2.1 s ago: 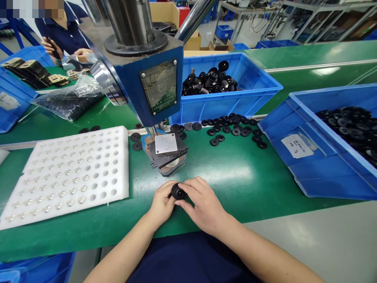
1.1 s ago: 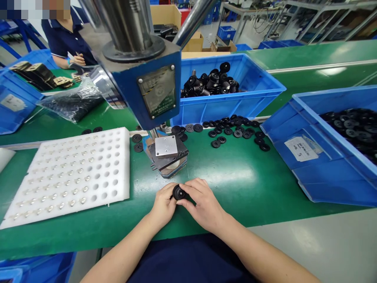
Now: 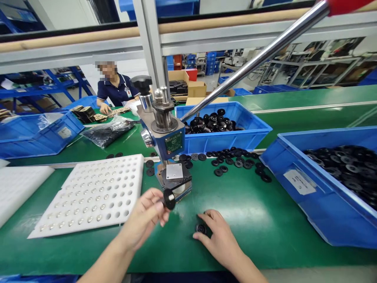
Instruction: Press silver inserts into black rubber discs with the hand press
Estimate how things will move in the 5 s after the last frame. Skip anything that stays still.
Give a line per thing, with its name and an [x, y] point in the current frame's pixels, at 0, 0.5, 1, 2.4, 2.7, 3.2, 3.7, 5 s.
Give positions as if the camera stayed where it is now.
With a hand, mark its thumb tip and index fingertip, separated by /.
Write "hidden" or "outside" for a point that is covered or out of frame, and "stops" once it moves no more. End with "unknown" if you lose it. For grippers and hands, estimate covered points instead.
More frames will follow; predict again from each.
metal insert with black flange disc: [168, 199] [176, 215] [177, 215] [180, 225] [180, 225] [180, 225] [183, 220] [159, 204]
small black ring disc: [201, 230] [205, 211] [203, 209] [185, 224] [185, 225] [183, 223] [190, 218] [171, 200]
left hand: [166, 203]/[165, 198] [178, 226]/[182, 218] [185, 221]/[185, 221] [184, 226]/[188, 223] [183, 226]/[189, 224] [186, 225]/[187, 229] [188, 227]/[184, 223] [163, 207]/[157, 199]
right hand: [196, 230]/[198, 218] [201, 213]/[201, 206] [200, 211]/[202, 201] [180, 229]/[181, 219] [180, 228]/[181, 219] [182, 226]/[181, 216] [196, 213]/[193, 208] unknown

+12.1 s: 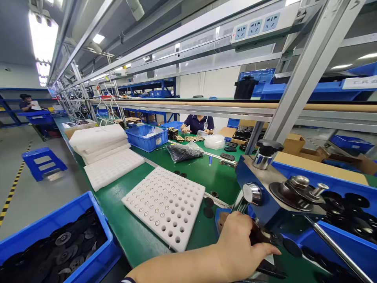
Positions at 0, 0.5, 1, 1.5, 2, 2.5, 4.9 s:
metal insert with black flange disc: [257, 234] [255, 234] outside outside outside outside hidden
small black ring disc: [271, 239] [270, 238] outside outside outside outside hidden
left hand: [281, 252]/[253, 238] [283, 254]/[258, 235] outside outside outside outside [167, 208]/[165, 206]

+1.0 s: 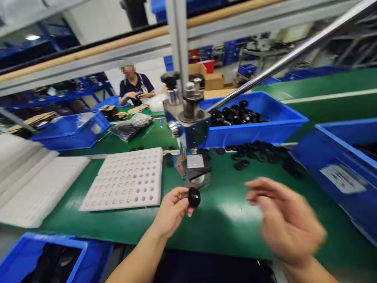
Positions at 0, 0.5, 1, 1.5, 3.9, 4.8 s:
metal insert with black flange disc: [189, 196] [197, 211] [199, 212] [200, 211] hidden hidden
small black ring disc: [195, 197] [200, 212] [205, 214] [203, 212] hidden hidden
left hand: [190, 198]/[190, 193] [197, 209]/[198, 208] [200, 214]/[198, 206] [199, 211]/[199, 205] [132, 185]/[131, 185] [140, 182]/[140, 186]
right hand: [260, 197]/[254, 183] [213, 210]/[209, 209] [208, 217]/[213, 218] [211, 219]/[212, 219] [237, 163]/[240, 164] [235, 165]/[236, 160]

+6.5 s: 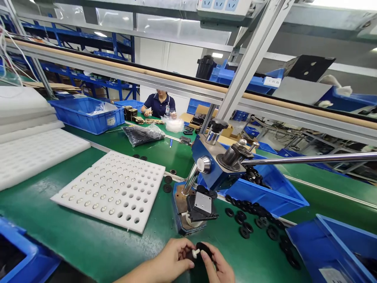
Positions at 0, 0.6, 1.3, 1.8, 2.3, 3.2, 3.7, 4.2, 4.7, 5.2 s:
metal insert with white tip: [192, 255] [192, 256] [190, 256] [188, 246] [188, 246] [189, 253] [187, 257] [187, 258] [187, 259] [184, 260]
flat black rubber disc: [214, 248] [202, 252] [196, 251] [194, 247] [194, 248] [192, 254] [190, 257] stops
small black ring disc: [230, 212] [230, 212] [230, 212] [230, 212] [226, 248] [223, 252] [199, 260] [200, 261] [200, 260] [199, 257]
left hand: [193, 270]/[196, 256] [195, 265]/[197, 256] [201, 267]/[198, 258] [200, 263]/[189, 247] [199, 253]/[192, 248] [193, 259]/[192, 264] [192, 260]/[199, 260] [195, 263]/[198, 259] [192, 261]/[198, 259] [190, 263]/[191, 268]

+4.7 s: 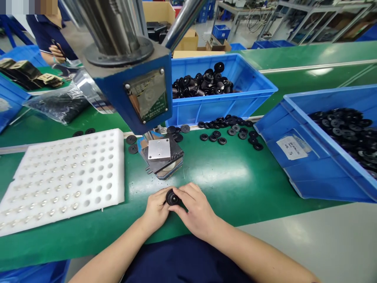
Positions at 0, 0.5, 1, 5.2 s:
chrome press lever with red knob: [184, 22] [184, 22] [184, 22] [255, 130]
metal insert with white tip: [168, 198] [170, 196] [166, 199] [148, 146]
flat black rubber disc: [171, 197] [175, 192] [174, 194] [155, 143]
small black ring disc: [174, 198] [160, 206] [168, 198] [148, 137]
left hand: [173, 197]/[179, 192] [176, 195]/[177, 198] [182, 203]/[172, 197] [161, 142]/[159, 142]
right hand: [170, 203]/[170, 190] [172, 201]/[168, 187] [197, 176]/[196, 172] [311, 157]/[290, 159]

